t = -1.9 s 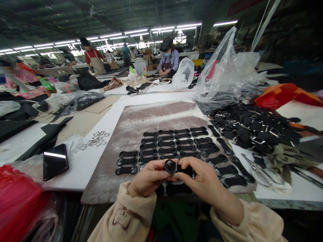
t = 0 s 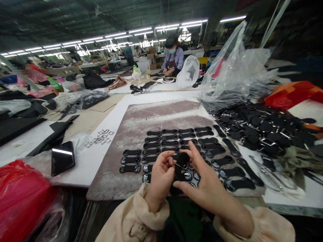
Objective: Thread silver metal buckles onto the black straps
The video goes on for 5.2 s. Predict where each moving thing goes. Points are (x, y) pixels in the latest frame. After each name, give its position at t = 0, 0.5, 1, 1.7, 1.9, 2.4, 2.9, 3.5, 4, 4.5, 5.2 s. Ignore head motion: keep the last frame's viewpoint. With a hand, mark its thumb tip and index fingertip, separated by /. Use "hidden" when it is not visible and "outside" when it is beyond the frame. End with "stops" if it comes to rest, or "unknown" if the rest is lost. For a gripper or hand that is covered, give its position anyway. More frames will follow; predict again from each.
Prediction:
black strap with rounded ends: (181, 163) (187, 165) (181, 159) (181, 158) (181, 158) (183, 159) (185, 160) (181, 162) (187, 163) (185, 161) (188, 168)
silver square buckle: (178, 165) (180, 168) (182, 171) (183, 172) (183, 172) hidden hidden hidden hidden hidden hidden
left hand: (178, 167)/(175, 154) (190, 171)/(190, 164) (183, 165)/(183, 160) (184, 163)/(182, 162) (185, 163)/(182, 163) (186, 165)/(180, 153) (183, 162)/(182, 152) (179, 161)/(181, 162) (185, 161)/(185, 157) (189, 167)/(189, 172) (193, 172)/(190, 177)
right hand: (179, 181)/(192, 142) (188, 163)/(193, 138) (186, 162)/(184, 152) (187, 160)/(183, 155) unknown

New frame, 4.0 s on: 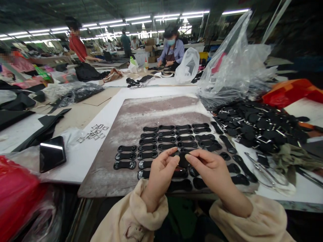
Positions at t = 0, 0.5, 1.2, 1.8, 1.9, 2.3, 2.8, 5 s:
left hand: (181, 158)/(181, 154) (186, 165)/(184, 170) (189, 170)/(185, 175) (186, 165)/(187, 167) (183, 164)/(183, 169) (180, 162)/(179, 170) (178, 162)/(179, 166) (176, 160)/(176, 154)
right hand: (188, 156)/(187, 163) (187, 158)/(187, 165) (186, 165)/(181, 168) (189, 160)/(186, 166) (189, 159)/(184, 162) (184, 165)/(192, 176) (183, 167)/(182, 163) unknown

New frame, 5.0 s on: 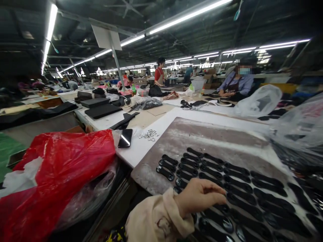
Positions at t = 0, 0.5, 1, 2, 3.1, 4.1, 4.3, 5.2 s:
black strap with rounded ends: (170, 160) (170, 160) (170, 160) (170, 160) (170, 160) (157, 154) (155, 162) (201, 194)
silver square buckle: hidden hidden hidden (156, 140) (129, 148) hidden hidden hidden
left hand: (234, 203)/(232, 196) (181, 154)/(181, 153) (133, 141)/(134, 143) (121, 143)/(123, 144) (129, 148)/(128, 144) (138, 151)/(140, 148) (147, 159)/(150, 156) (200, 201)/(204, 182)

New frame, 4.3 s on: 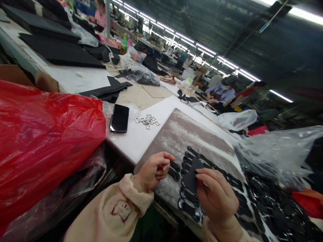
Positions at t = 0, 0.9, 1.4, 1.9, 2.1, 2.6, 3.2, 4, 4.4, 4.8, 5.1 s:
black strap with rounded ends: (192, 175) (236, 212) (244, 214) (253, 217) (246, 213) (239, 209) (231, 218) (236, 231) (238, 220) (240, 233) (241, 229)
silver square buckle: hidden hidden hidden hidden (221, 203) (222, 200) (227, 206) (236, 215) (242, 220) (256, 237) (253, 235)
left hand: (170, 162)/(173, 160) (242, 223)/(237, 200) (261, 231)/(254, 221) (247, 205)/(244, 203) (220, 184)/(229, 192) (226, 191)/(222, 180) (236, 193)/(226, 179) unknown
right hand: (198, 177)/(197, 177) (233, 208)/(228, 206) (248, 223)/(241, 218) (256, 223)/(248, 212) (253, 222)/(246, 212) (244, 217)/(239, 209) (236, 220)/(230, 222) (243, 237)/(236, 238) (241, 229)/(239, 240) (245, 239)/outside (244, 237)/outside

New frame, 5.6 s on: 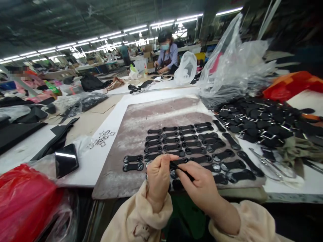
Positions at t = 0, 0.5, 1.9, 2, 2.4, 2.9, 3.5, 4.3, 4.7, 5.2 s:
black strap with rounded ends: (179, 165) (187, 161) (181, 169) (182, 168) (181, 166) (191, 161) (186, 157) stops
silver square buckle: (172, 165) (182, 158) (183, 169) (184, 168) (180, 166) (182, 167) (186, 169) stops
left hand: (168, 154)/(177, 159) (184, 164)/(182, 151) (182, 164)/(178, 160) (181, 163)/(176, 159) (178, 163)/(174, 158) (188, 169)/(187, 157) (184, 160)/(187, 155) (186, 161)/(187, 157) stops
right hand: (180, 171)/(174, 171) (190, 164)/(185, 167) (187, 171)/(192, 138) (186, 170)/(191, 138) (181, 187)/(191, 142) (190, 167)/(205, 135) (189, 161)/(189, 147) (188, 159)/(186, 152) (188, 159)/(185, 153) (190, 158)/(186, 155)

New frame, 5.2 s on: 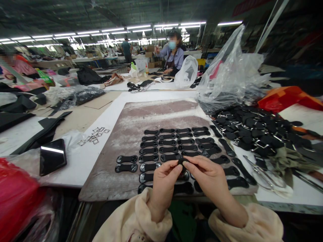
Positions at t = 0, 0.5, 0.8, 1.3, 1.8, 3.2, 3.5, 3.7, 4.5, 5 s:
black strap with rounded ends: (182, 162) (183, 163) (181, 161) (182, 162) (182, 167) (184, 169) (184, 171) (185, 168) (180, 168) (179, 166)
silver square buckle: (182, 174) (182, 174) (182, 174) (182, 175) (185, 177) hidden hidden hidden hidden (182, 181)
left hand: (182, 167)/(182, 162) (182, 168)/(182, 160) (181, 166)/(179, 157) (180, 165)/(179, 157) (179, 168)/(179, 162) (183, 172)/(184, 179) (186, 174)/(189, 183) (185, 171)/(187, 175) (177, 165)/(176, 164) (177, 164)/(177, 165)
right hand: (187, 163)/(183, 159) (187, 165)/(184, 163) (186, 166)/(183, 160) (186, 167)/(184, 168) (188, 167)/(186, 171) (188, 171)/(181, 162) (188, 169)/(183, 172) (186, 170)/(182, 160) (181, 174)/(183, 174) (182, 169)/(192, 180)

